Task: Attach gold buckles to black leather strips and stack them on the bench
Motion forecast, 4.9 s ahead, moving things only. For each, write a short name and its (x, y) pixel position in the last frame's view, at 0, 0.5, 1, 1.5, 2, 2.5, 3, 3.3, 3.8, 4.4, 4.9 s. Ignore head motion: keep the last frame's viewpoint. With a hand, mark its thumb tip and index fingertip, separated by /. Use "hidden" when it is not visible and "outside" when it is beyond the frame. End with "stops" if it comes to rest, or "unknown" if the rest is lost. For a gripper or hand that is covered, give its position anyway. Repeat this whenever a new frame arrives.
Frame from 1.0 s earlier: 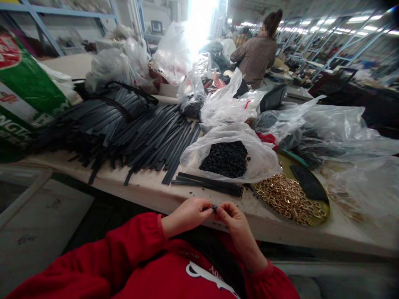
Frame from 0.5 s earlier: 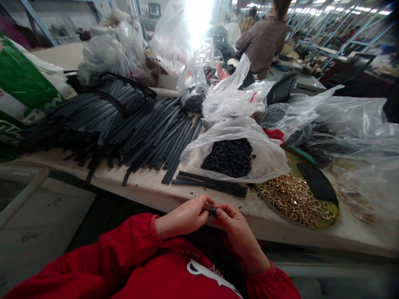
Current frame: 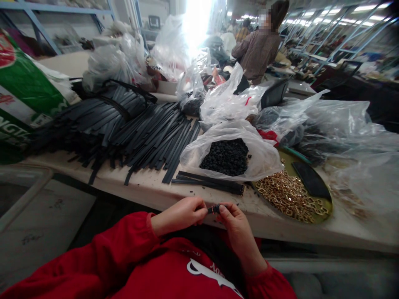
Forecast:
black leather strip with gold buckle: (213, 209) (213, 219) (210, 221) (210, 223) (211, 225) (216, 220) (213, 185) (206, 180) (206, 180) hidden hidden
black leather strip: (180, 154) (180, 154) (180, 154) (180, 154) (180, 154) (180, 154) (180, 154) (180, 154) (181, 152) (207, 184) (204, 169)
left hand: (207, 211)/(207, 213) (209, 215)/(208, 221) (208, 218)/(207, 219) (209, 220)/(211, 224) (211, 227)/(211, 226) (211, 220)/(211, 217) (200, 183)/(197, 183) (170, 158)/(166, 157) (179, 166)/(179, 163) (202, 186)/(199, 186) (201, 171)/(207, 173)
right hand: (220, 207)/(220, 206) (218, 216)/(215, 212) (215, 213)/(222, 219) (214, 214)/(215, 217) (217, 220)/(213, 215) (224, 213)/(219, 211) (223, 193)/(227, 183) (223, 185)/(227, 176) (221, 193)/(223, 182) (220, 181)/(217, 186) (225, 164)/(223, 164)

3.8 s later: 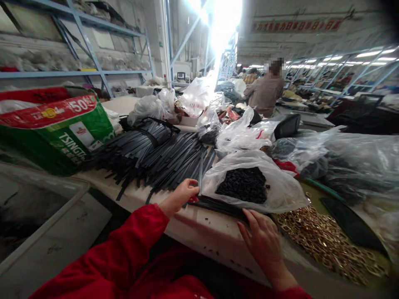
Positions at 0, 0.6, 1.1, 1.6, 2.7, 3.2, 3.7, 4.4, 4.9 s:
black leather strip: (200, 176) (225, 211) (221, 195) (227, 203) (225, 231) (224, 237) (226, 238) (229, 250) (229, 244)
small black leather loop: hidden hidden hidden (241, 202) (233, 234) (229, 237) (234, 239) (232, 249) hidden
left hand: (198, 190)/(197, 187) (220, 213)/(216, 213) (219, 197)/(225, 199) (224, 207)/(232, 209) (232, 238)/(230, 242) (224, 239)/(222, 244) (228, 239)/(223, 242) (232, 255)/(225, 271) (236, 247)/(228, 259)
right hand: (239, 223)/(242, 211) (238, 209)/(236, 214) (242, 192)/(241, 192) (242, 203)/(245, 207) (235, 236)/(235, 238) (230, 241)/(231, 243) (237, 241)/(235, 241) (235, 248)/(234, 246) (239, 240)/(236, 238)

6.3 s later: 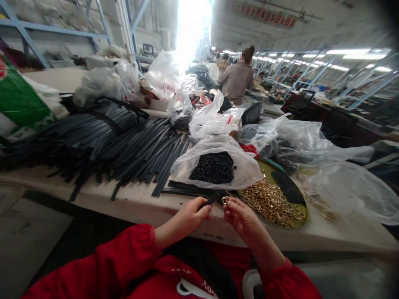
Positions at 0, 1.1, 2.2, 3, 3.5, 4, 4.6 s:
black leather strip: (208, 202) (202, 212) (204, 222) (202, 220) (204, 208) (200, 191) (194, 199)
gold buckle: (225, 200) (209, 209) (200, 224) (198, 221) (199, 207) hidden hidden
left hand: (210, 208)/(210, 213) (203, 215)/(199, 223) (204, 227)/(198, 230) (202, 222)/(198, 226) (205, 214)/(201, 211) (200, 194)/(200, 198) (196, 199)/(196, 203)
right hand: (228, 200)/(226, 202) (210, 210)/(211, 209) (207, 221)/(203, 225) (208, 218)/(205, 223) (205, 207)/(204, 215) (215, 176)/(215, 176) (218, 176)/(216, 177)

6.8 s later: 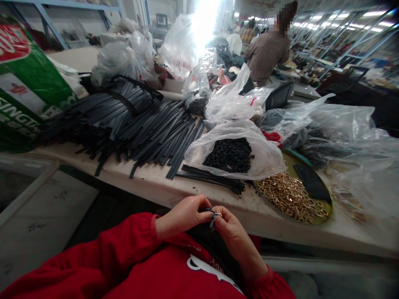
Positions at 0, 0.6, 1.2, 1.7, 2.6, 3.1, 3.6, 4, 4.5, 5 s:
black leather strip: (211, 214) (210, 218) (211, 223) (207, 235) (210, 232) (217, 190) (206, 179) (206, 179) hidden hidden
black leather strip: (183, 150) (183, 150) (183, 150) (183, 150) (183, 150) (183, 150) (183, 150) (177, 155) (215, 198) (201, 190)
gold buckle: (218, 214) (219, 213) (226, 220) (221, 232) hidden hidden hidden hidden hidden hidden
small black leather loop: (211, 212) (210, 216) (213, 220) (208, 233) hidden hidden hidden hidden hidden hidden
left hand: (214, 214)/(211, 211) (217, 218)/(212, 216) (214, 222)/(212, 221) (209, 237)/(216, 233) (211, 233)/(205, 242) (211, 189)/(211, 190) (181, 156)/(176, 154) (174, 153)/(173, 155) (195, 214)/(201, 218) (212, 184)/(216, 184)
right hand: (217, 216)/(219, 219) (215, 212)/(218, 212) (216, 218)/(218, 222) (213, 233)/(212, 234) (216, 224)/(210, 220) (232, 194)/(237, 188) (227, 183)/(229, 175) (225, 189)/(229, 178) (240, 178)/(236, 179) (242, 157)/(242, 156)

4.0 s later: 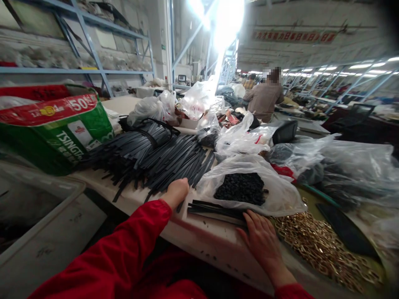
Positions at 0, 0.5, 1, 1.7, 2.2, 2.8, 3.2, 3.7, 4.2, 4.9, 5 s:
black leather strip: (190, 184) (229, 237) (214, 226) (212, 223) (224, 226) (222, 240) (220, 235) (221, 257) (218, 261) (226, 261) (227, 261)
small black leather loop: hidden hidden hidden (257, 188) (249, 217) (244, 236) (241, 240) (237, 252) (229, 257) hidden hidden
left hand: (188, 183)/(187, 184) (208, 254)/(214, 261) (226, 220)/(230, 220) (224, 211)/(229, 219) (224, 227)/(225, 232) (220, 246)/(231, 246) (223, 237)/(226, 241) (226, 257)/(230, 270) (225, 257)/(228, 274) (227, 266)/(225, 284) (229, 267)/(227, 286)
right hand: (239, 227)/(243, 213) (255, 216)/(251, 217) (255, 192)/(255, 190) (259, 192)/(256, 188) (249, 219)/(252, 218) (246, 236)/(249, 239) (244, 238)/(243, 240) (240, 249)/(242, 256) (233, 253)/(235, 263) (229, 263)/(229, 264) (233, 263)/(233, 262)

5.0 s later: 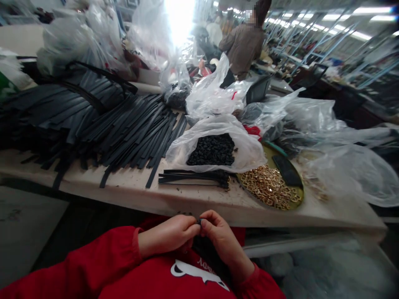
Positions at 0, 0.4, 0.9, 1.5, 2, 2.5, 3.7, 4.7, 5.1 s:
black leather strip: (198, 222) (202, 217) (205, 202) (206, 192) (193, 205) (193, 209) (205, 205) (203, 211) (203, 211)
gold buckle: hidden hidden hidden (221, 198) (203, 211) (200, 218) (202, 204) (199, 211) (199, 211)
left hand: (199, 226)/(198, 240) (201, 221)/(203, 217) (205, 200)/(203, 207) (208, 196)/(208, 199) (199, 210)/(200, 210) (198, 217)/(197, 220) (205, 209)/(202, 211) (203, 217)/(197, 220) (201, 219)/(197, 218)
right hand: (203, 222)/(203, 220) (202, 221)/(203, 218) (246, 180)/(243, 182) (223, 195)/(222, 198) (203, 213)/(199, 206) (199, 221)/(197, 208) (207, 205)/(206, 206) (204, 213)/(203, 215) (205, 209)/(204, 214)

